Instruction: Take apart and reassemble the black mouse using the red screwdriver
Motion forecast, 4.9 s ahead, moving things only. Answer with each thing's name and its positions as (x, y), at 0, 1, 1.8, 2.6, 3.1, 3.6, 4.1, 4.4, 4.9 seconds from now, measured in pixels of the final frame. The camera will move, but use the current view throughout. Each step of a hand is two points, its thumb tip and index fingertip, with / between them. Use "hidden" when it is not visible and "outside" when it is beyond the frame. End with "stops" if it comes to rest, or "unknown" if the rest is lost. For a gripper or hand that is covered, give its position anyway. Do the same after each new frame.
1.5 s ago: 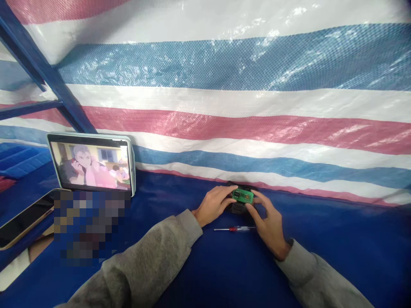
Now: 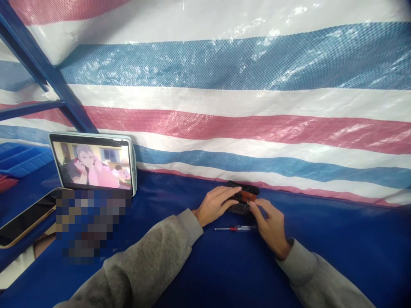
green and brown circuit board: (245, 197) (241, 204) stops
left hand: (238, 203)/(242, 189) (233, 206)/(235, 199) (234, 203)/(236, 197) (234, 204)/(235, 198) (233, 204)/(235, 197) (234, 205)/(236, 199) stops

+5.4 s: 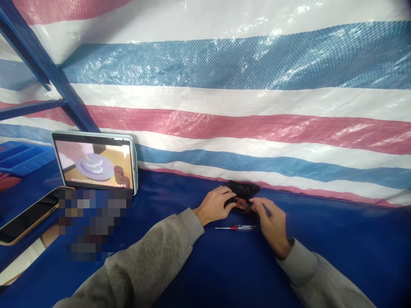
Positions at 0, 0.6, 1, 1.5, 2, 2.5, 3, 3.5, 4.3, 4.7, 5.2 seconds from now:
black mouse top shell: (244, 188) (245, 189) (245, 190) (245, 192) (245, 195) (244, 197) (244, 202) (244, 204) stops
left hand: (236, 203)/(238, 197) (237, 206)/(236, 201) (237, 206)/(236, 200) (236, 197)/(236, 182) (239, 203)/(244, 187) (243, 210)/(245, 187) (243, 218)/(239, 181) (236, 217)/(243, 186) stops
right hand: (257, 201)/(251, 202) (260, 197)/(257, 191) (257, 197)/(255, 194) (259, 196)/(259, 193) (261, 193)/(260, 193) (262, 193)/(258, 194) (246, 210)/(247, 191) (246, 211)/(243, 193) (245, 212)/(240, 196) stops

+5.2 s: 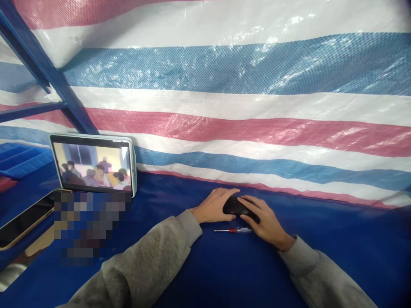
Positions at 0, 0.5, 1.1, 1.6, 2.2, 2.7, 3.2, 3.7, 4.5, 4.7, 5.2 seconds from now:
black mouse top shell: (241, 207) (241, 207) (240, 207) (240, 207) (241, 207) (240, 207) (240, 207) (250, 196) (250, 198) (246, 198) (242, 206)
left hand: (235, 219)/(241, 191) (234, 219)/(241, 191) (235, 219)/(241, 191) (235, 220)/(241, 191) (235, 219)/(241, 191) (235, 219)/(241, 191) (235, 219)/(241, 191) (233, 205)/(234, 198) (236, 210)/(235, 203) (241, 215)/(236, 188) (235, 219)/(238, 187)
right hand: (243, 215)/(238, 199) (243, 215)/(238, 199) (241, 214)/(236, 199) (243, 214)/(238, 200) (242, 214)/(238, 199) (242, 214)/(238, 200) (241, 214)/(236, 199) (255, 200)/(257, 189) (253, 201)/(255, 191) (255, 204)/(255, 193) (243, 213)/(242, 199)

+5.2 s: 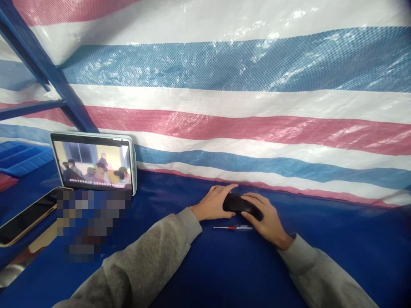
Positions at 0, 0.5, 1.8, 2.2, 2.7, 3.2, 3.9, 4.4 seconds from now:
red screwdriver with clear handle: (234, 228) (234, 228) (234, 228) (234, 228) (234, 228) (234, 228) (236, 220) (243, 185)
left hand: (235, 217)/(239, 186) (235, 216)/(239, 187) (235, 216)/(239, 189) (234, 216)/(239, 189) (236, 210)/(237, 187) (237, 210)/(241, 197) (232, 195)/(239, 193) (232, 196)/(235, 195)
right hand: (244, 211)/(242, 198) (244, 211)/(241, 198) (244, 211)/(240, 198) (244, 211)/(239, 198) (246, 209)/(243, 192) (249, 200)/(247, 194) (250, 219)/(250, 220) (249, 180)/(249, 183)

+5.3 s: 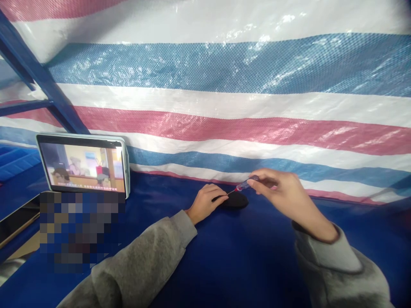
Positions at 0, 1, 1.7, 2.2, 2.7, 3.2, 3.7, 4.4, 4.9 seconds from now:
black mouse top shell: (232, 200) (231, 200) (231, 200) (232, 199) (233, 202) (232, 200) (235, 202) (236, 203) (239, 207)
red screwdriver with clear handle: (242, 187) (241, 182) (241, 183) (245, 179) (253, 183) (252, 184) (255, 187) (257, 190) (259, 194)
left hand: (229, 197)/(229, 197) (223, 190)/(224, 192) (223, 191)/(224, 192) (232, 202)/(232, 188) (233, 211)/(241, 199) (232, 211)/(241, 199) (233, 212)/(241, 200) (230, 211)/(242, 202) (232, 214)/(244, 206)
right hand: (249, 181)/(248, 180) (253, 175)/(253, 178) (252, 177)/(254, 182) (251, 171)/(254, 174) (252, 173)/(257, 178) (250, 176)/(254, 183) (252, 178)/(250, 179) (256, 178)/(256, 182) (257, 181)/(259, 187)

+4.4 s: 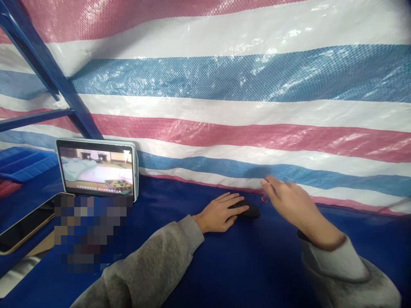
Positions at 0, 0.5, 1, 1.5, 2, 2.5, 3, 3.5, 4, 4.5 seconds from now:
red screwdriver with clear handle: (265, 197) (268, 201) (268, 201) (268, 202) (270, 202) (269, 201) (268, 201) (269, 202) (272, 202) (273, 205)
right hand: (265, 184)/(264, 188) (265, 187)/(268, 193) (264, 189)/(263, 193) (261, 192)/(260, 194) (271, 190)/(264, 187) (263, 187)/(264, 195) (269, 188)/(262, 194) (266, 187)/(266, 193) (274, 194)/(270, 198) (271, 197)/(277, 200)

